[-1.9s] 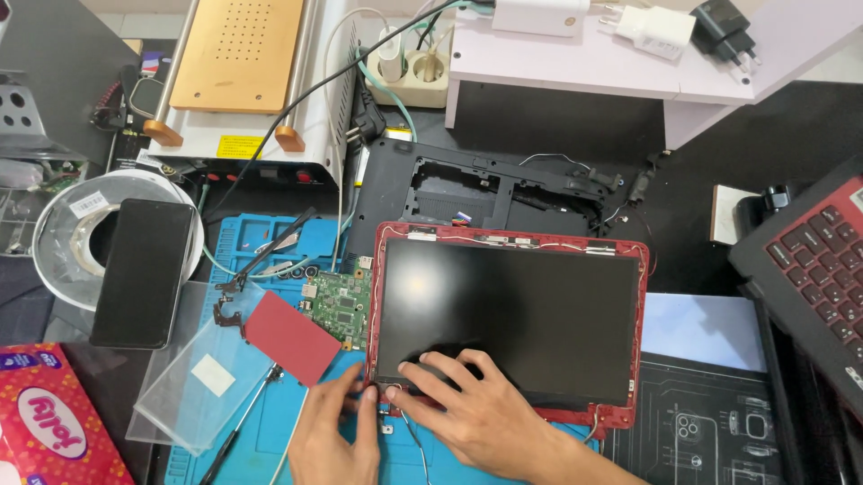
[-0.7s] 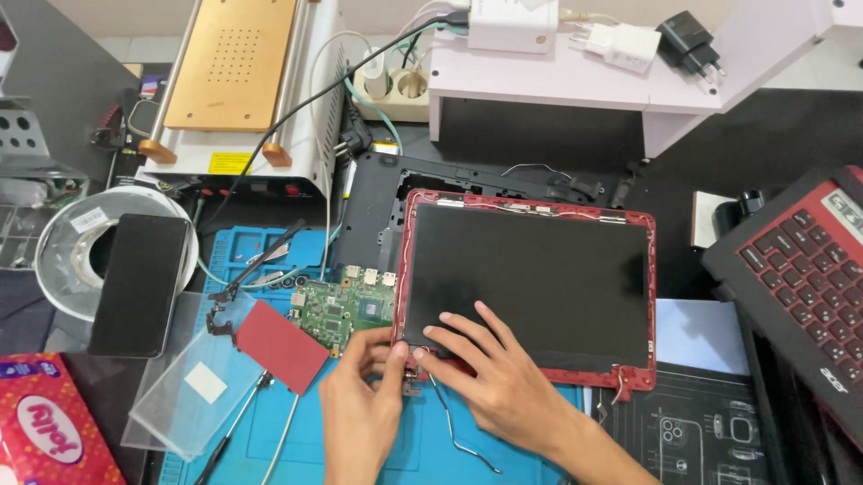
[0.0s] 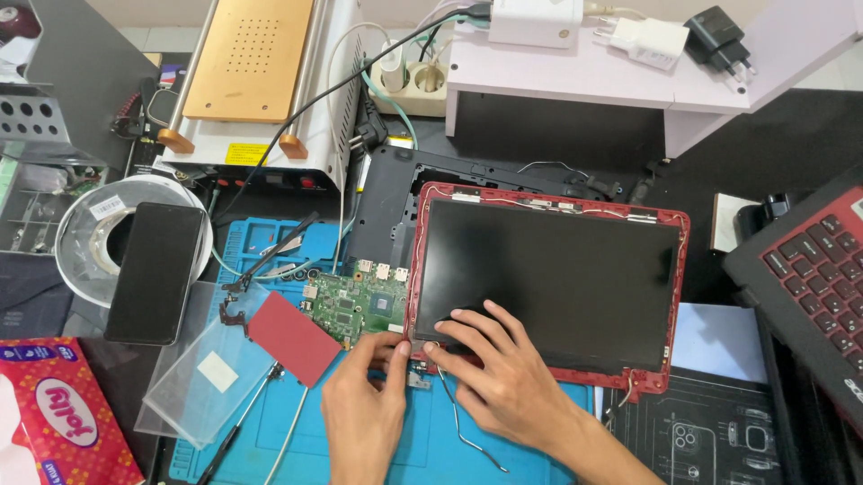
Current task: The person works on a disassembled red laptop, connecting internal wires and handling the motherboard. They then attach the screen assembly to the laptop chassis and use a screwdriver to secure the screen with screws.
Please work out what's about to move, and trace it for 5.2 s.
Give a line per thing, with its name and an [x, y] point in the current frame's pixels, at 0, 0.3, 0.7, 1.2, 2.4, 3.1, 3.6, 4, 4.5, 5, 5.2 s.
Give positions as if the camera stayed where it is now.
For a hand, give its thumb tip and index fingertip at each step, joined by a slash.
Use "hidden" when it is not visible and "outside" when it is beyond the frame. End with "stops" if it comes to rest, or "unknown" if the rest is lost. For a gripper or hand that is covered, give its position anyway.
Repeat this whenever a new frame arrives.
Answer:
black-handled precision screwdriver: [240, 423] [240, 423] [240, 423] [207, 458] [372, 384] [392, 386] [393, 387] [390, 387] [398, 383] stops
left hand: [403, 345]/[396, 339] [400, 352]/[390, 344] [263, 430]/[244, 413] [189, 483]/[175, 481] [346, 401]/[345, 391] [363, 401]/[365, 390] [367, 400]/[365, 388] [367, 406]/[361, 393] [373, 403]/[366, 388] stops
right hand: [460, 384]/[431, 351] [439, 372]/[430, 346] [439, 373]/[426, 350] [440, 375]/[425, 352] [449, 363]/[460, 327] [456, 371]/[452, 355] [465, 367]/[458, 361] [473, 355]/[471, 349] [471, 360]/[466, 352] [476, 354]/[469, 349] [470, 357]/[475, 351]

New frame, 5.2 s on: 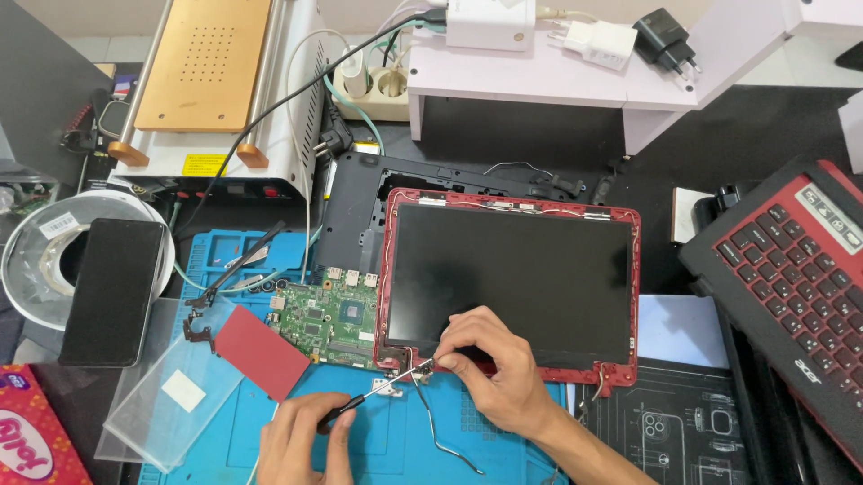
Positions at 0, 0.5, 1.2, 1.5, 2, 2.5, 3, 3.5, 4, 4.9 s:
black-handled precision screwdriver: [367, 395] [372, 394] [368, 391] [361, 394] [359, 397] [359, 397] [347, 402] [354, 408] [349, 408] [284, 395]
left hand: [348, 413]/[342, 399] [353, 414]/[348, 398] [349, 412]/[341, 396] [342, 415]/[335, 401] [338, 416]/[332, 407] [338, 419]/[334, 407] [328, 423]/[324, 403] [333, 427]/[334, 407] [331, 428]/[329, 407] [242, 437]/[243, 399]
right hand: [440, 361]/[445, 355] [440, 362]/[439, 356] [433, 369]/[433, 357] [431, 372]/[426, 347] [429, 379]/[424, 360] [432, 377]/[431, 366] [444, 357]/[445, 348] [446, 352]/[446, 345] [446, 352]/[446, 348] [407, 390]/[389, 350]

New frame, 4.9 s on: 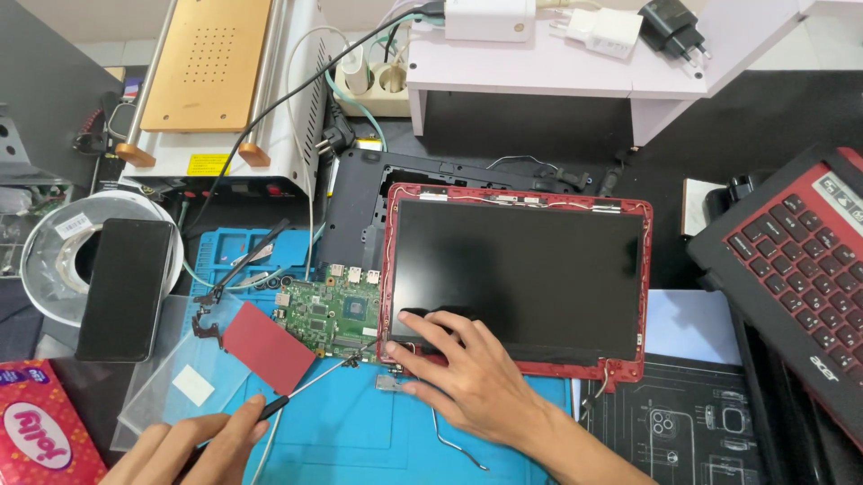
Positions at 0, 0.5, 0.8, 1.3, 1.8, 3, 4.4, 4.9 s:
black-handled precision screwdriver: [290, 395] [308, 374] [313, 372] [368, 374] [350, 362] [372, 356] [297, 405] [327, 409]
left hand: [249, 436]/[249, 398] [256, 418]/[272, 375] [243, 424]/[279, 373] [341, 402]/[325, 388] [338, 393]/[289, 399] [347, 400]/[341, 379] [260, 431]/[253, 410] [304, 429]/[290, 413]
right hand: [410, 391]/[391, 350] [412, 388]/[396, 350] [415, 388]/[396, 350] [418, 388]/[401, 347] [417, 387]/[400, 348] [416, 385]/[399, 346] [425, 374]/[429, 334] [434, 371]/[432, 355]

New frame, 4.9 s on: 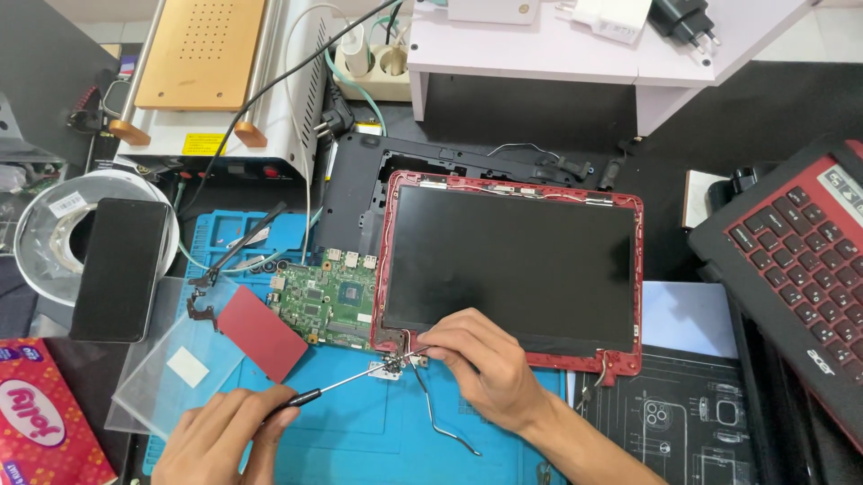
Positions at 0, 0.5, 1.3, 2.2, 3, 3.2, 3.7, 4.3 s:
black-handled precision screwdriver: [322, 389] [350, 380] [342, 384] [344, 383] [366, 379] stops
left hand: [298, 408]/[285, 392] [319, 402]/[311, 384] [308, 405]/[301, 384] [312, 406]/[305, 388] [341, 400]/[329, 381] [339, 400]/[327, 380] [338, 400]/[329, 380] [329, 404]/[321, 385]
right hand: [430, 354]/[428, 338] [417, 376]/[416, 344] [426, 365]/[419, 351] [425, 368]/[417, 349] [423, 365]/[425, 356] [422, 362]/[425, 348] [423, 361]/[428, 347] [433, 351]/[431, 338]

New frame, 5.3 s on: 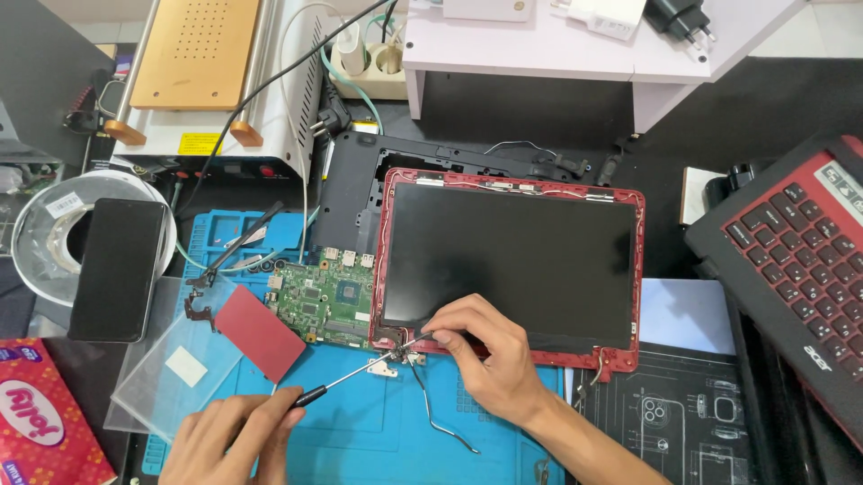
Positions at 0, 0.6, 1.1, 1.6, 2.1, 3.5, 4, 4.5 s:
black-handled precision screwdriver: [328, 387] [299, 387] [294, 375] [311, 358] [355, 342] [354, 343] [361, 336] [349, 340]
left hand: [297, 412]/[289, 394] [265, 413]/[256, 389] [255, 413]/[250, 381] [240, 411]/[275, 361] [346, 376]/[324, 352] [321, 381]/[335, 351] [315, 383]/[320, 353] [334, 367]/[293, 368]
right hand: [441, 332]/[433, 329] [422, 351]/[416, 308] [408, 367]/[394, 333] stops

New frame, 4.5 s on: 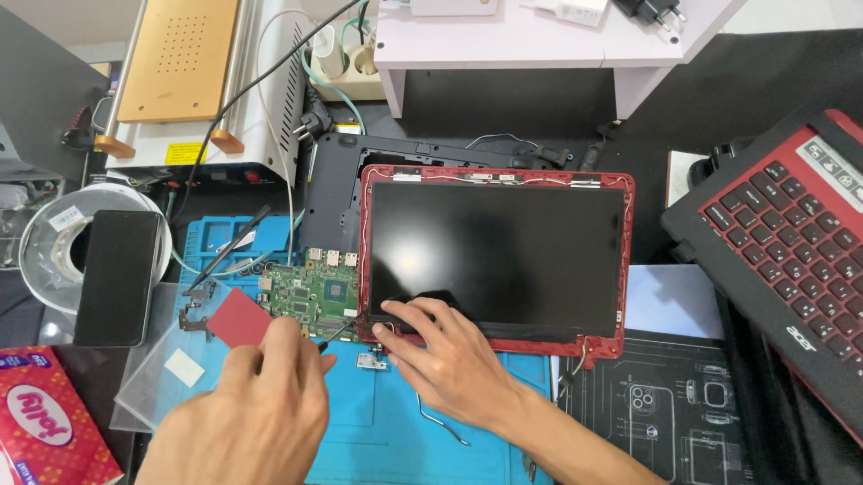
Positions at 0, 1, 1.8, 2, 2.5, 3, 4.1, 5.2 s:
black-handled precision screwdriver: [328, 342] [333, 337] [331, 338] [337, 337] [338, 332] [328, 337] [307, 346] [319, 372]
left hand: [313, 369]/[272, 372] [298, 381]/[290, 356] [281, 386]/[279, 374] [296, 385]/[292, 365] [294, 383]/[295, 353] [288, 381]/[288, 356] [277, 373]/[250, 370] [292, 402]/[294, 392]

